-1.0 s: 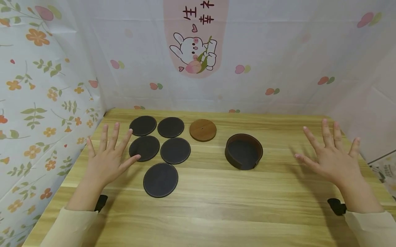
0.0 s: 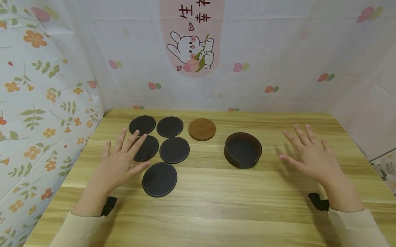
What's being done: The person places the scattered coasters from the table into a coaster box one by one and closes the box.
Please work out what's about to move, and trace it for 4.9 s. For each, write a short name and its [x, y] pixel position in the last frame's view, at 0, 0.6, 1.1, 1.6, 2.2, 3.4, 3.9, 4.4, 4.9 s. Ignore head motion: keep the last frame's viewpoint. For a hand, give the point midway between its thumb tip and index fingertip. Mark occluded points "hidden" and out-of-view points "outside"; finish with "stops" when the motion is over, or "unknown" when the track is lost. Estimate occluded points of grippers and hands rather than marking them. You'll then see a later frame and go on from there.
round black coaster: [160, 179] [160, 179] [160, 179] [160, 179] [160, 180] [161, 179] [161, 178] [166, 171] [178, 166]
left hand: [150, 149] [160, 160] [162, 170] [165, 175] [166, 179] [167, 177] [168, 178] [171, 172] [184, 165]
right hand: [285, 144] [267, 150] [259, 155] stops

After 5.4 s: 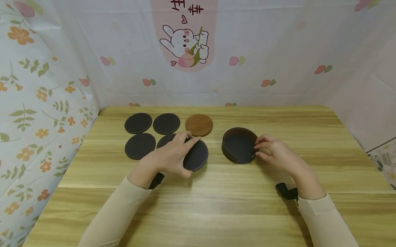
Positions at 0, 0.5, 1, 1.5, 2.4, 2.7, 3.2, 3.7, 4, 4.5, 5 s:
round black coaster: [192, 155] [212, 152] [223, 148] [233, 141] [243, 144] [243, 143] [242, 146] stops
left hand: [198, 155] [217, 152] [228, 148] [239, 141] [249, 144] [250, 144] [250, 144] [239, 143] [224, 140] [187, 136] [178, 142]

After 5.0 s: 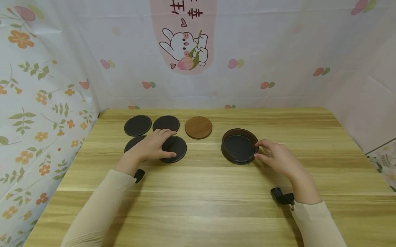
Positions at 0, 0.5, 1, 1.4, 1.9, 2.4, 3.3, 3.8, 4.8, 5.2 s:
round black coaster: [172, 150] [172, 149] [172, 149] [172, 150] [172, 150] [174, 151] [192, 149] [206, 145] [230, 140] [238, 139]
left hand: [178, 144] [180, 148] [179, 149] [179, 150] [180, 150] [182, 151] [199, 149] [213, 144] [237, 140] [245, 139]

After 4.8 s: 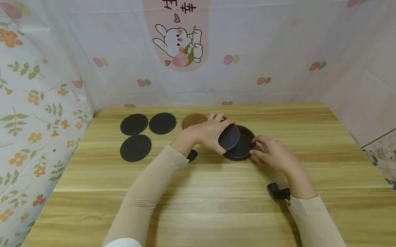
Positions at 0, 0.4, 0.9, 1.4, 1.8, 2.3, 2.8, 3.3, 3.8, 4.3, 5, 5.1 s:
round black coaster: [226, 137] [235, 136] [240, 136] [240, 140] [239, 143] stops
left hand: [234, 137] [242, 136] [248, 136] [249, 139] [248, 142] [247, 141] [240, 139] [216, 133] [181, 130] [156, 131] [139, 138] [139, 140]

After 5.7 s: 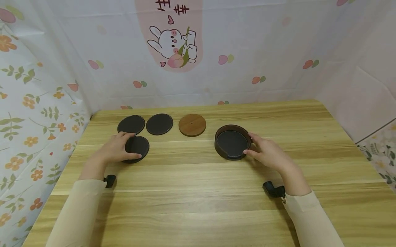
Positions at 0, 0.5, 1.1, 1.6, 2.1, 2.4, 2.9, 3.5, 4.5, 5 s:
round black coaster: [134, 149] [134, 149] [134, 149] [135, 149] [139, 147] [142, 146] [147, 146] [160, 144] [190, 140] [203, 138]
left hand: [139, 145] [141, 148] [142, 148] [142, 148] [145, 146] [148, 145] [153, 144] [165, 143] [197, 139] [210, 138]

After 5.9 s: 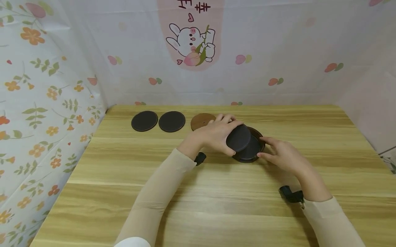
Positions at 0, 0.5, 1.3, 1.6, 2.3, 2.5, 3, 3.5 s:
round black coaster: [236, 138] [246, 140] [250, 143] [251, 143] [250, 144] [248, 144] [244, 145] [244, 145]
left hand: [243, 138] [252, 140] [255, 143] [256, 142] [257, 144] [255, 143] [228, 138] [199, 125]

